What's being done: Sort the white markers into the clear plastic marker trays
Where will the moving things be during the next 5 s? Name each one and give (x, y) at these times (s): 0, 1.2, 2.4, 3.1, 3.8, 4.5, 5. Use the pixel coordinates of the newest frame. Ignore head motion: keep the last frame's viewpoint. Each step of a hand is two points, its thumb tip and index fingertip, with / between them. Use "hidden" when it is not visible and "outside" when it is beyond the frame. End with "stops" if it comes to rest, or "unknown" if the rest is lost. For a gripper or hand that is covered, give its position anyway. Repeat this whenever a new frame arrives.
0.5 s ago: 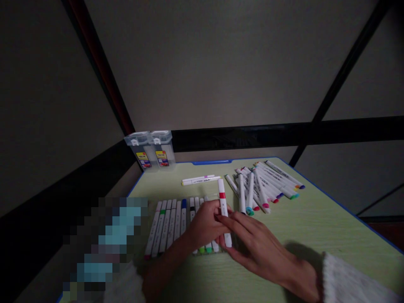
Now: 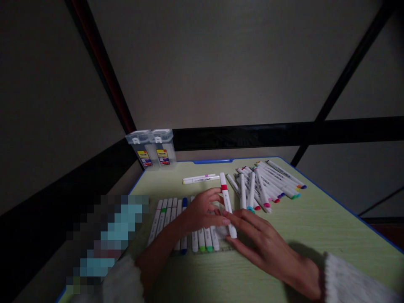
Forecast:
white marker with red band: (228, 205) (216, 214) (218, 221) stops
left hand: (231, 224)/(231, 194) (218, 204)/(213, 191) (216, 206)/(215, 195) (217, 208)/(215, 197) (215, 206)/(215, 198) (205, 202)/(209, 199) (207, 202)/(209, 198)
right hand: (231, 238)/(221, 216) (227, 243)/(220, 245) (227, 254)/(223, 249) stops

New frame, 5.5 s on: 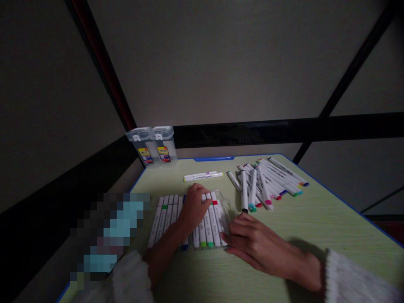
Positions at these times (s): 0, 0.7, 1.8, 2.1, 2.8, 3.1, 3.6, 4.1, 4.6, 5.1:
white marker with yellow ends: (203, 178) (203, 178) (201, 178) (201, 179) (213, 188) (212, 188) (210, 187) (209, 184) stops
left hand: (209, 200)/(211, 196) (200, 191)/(201, 186) (196, 187)/(196, 183) (195, 188)/(196, 186) (196, 188)/(199, 190) (199, 190)/(199, 190) (197, 189)/(198, 189) (195, 184)/(193, 182) stops

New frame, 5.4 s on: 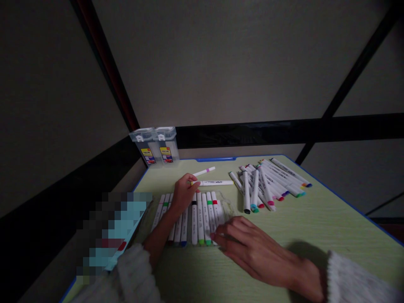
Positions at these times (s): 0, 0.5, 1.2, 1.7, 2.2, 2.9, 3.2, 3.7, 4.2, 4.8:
white marker with yellow ends: (213, 183) (213, 183) (212, 183) (214, 181) (214, 185) (213, 195) (212, 204) (220, 211) (221, 212) (224, 212)
left hand: (199, 183)/(197, 182) (200, 183)/(197, 182) (201, 184)/(198, 182) (195, 176)/(192, 175) (194, 176)/(188, 175) (198, 177)/(195, 178) (206, 183)/(205, 178) (216, 198)/(215, 183) (216, 200)/(216, 185) (219, 203)/(219, 187)
right hand: (224, 250)/(210, 240) (220, 251)/(198, 237) (220, 253)/(196, 242) (220, 254)/(200, 241) (229, 236)/(215, 227) (241, 224)/(224, 218) (230, 240)/(220, 239) (225, 246)/(221, 247) (226, 245)/(220, 246) (227, 247)/(221, 242)

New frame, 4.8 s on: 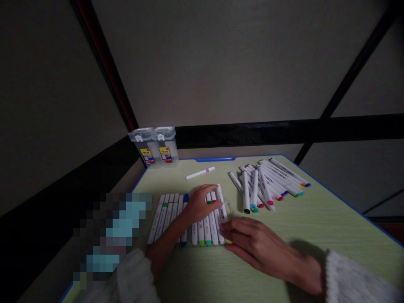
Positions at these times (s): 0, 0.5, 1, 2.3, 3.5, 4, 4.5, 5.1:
white marker with yellow ends: (223, 212) (223, 212) (223, 213) (223, 210) (236, 199) (236, 199) stops
left hand: (219, 203)/(219, 187) (224, 210)/(219, 187) (226, 208)/(217, 184) (226, 208)/(217, 184) (218, 195)/(217, 186) (200, 184)/(199, 177) (197, 187)/(193, 179) (196, 187)/(195, 181)
right hand: (227, 247)/(221, 242) (229, 246)/(226, 245) (232, 247)/(225, 240) (231, 242)/(220, 239) (236, 224)/(235, 230) (245, 224)/(239, 225) (244, 223)/(238, 225) (240, 222)/(239, 228)

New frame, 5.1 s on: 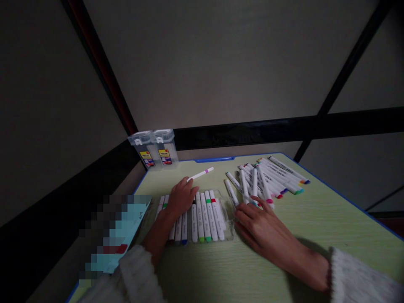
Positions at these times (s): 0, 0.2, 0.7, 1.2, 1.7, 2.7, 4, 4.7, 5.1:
white marker with purple band: (200, 174) (199, 175) (197, 175) (197, 174) (196, 176) (198, 178) (243, 185) (231, 181) (228, 185)
left hand: (196, 187)/(194, 182) (196, 187)/(195, 186) (196, 188)/(196, 189) (196, 188)/(196, 189) (195, 187)/(196, 189) (192, 183)/(195, 182) (221, 189)/(224, 190) (234, 206)/(231, 205) (234, 211)/(230, 209)
right hand: (239, 221)/(239, 227) (239, 220)/(239, 228) (238, 221)/(238, 227) (239, 221)/(238, 228) (239, 222)/(239, 228) (239, 221)/(238, 228) (241, 223)/(231, 193) (238, 223)/(229, 194) (237, 223)/(226, 200)

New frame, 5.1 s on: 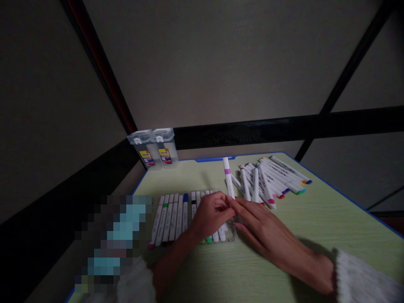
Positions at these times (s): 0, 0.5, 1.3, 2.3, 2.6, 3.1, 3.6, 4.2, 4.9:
white marker with purple band: (229, 184) (233, 190) (232, 195) (231, 196) (230, 198) (227, 200) (227, 201) (228, 203) (229, 204)
left hand: (235, 211)/(232, 209) (235, 212)/(235, 213) (231, 204)/(232, 216) (227, 201)/(227, 191) (228, 199)/(225, 188) (229, 200)/(222, 179) (230, 202)/(223, 177) (231, 204)/(223, 177) (231, 206)/(225, 179)
right hand: (238, 224)/(227, 200) (239, 223)/(225, 201) (240, 225)/(226, 205) (238, 228)/(224, 209) (238, 230)/(224, 211) (236, 232)/(222, 215) (235, 234)/(221, 216) (233, 235)/(221, 219) (233, 234)/(223, 222)

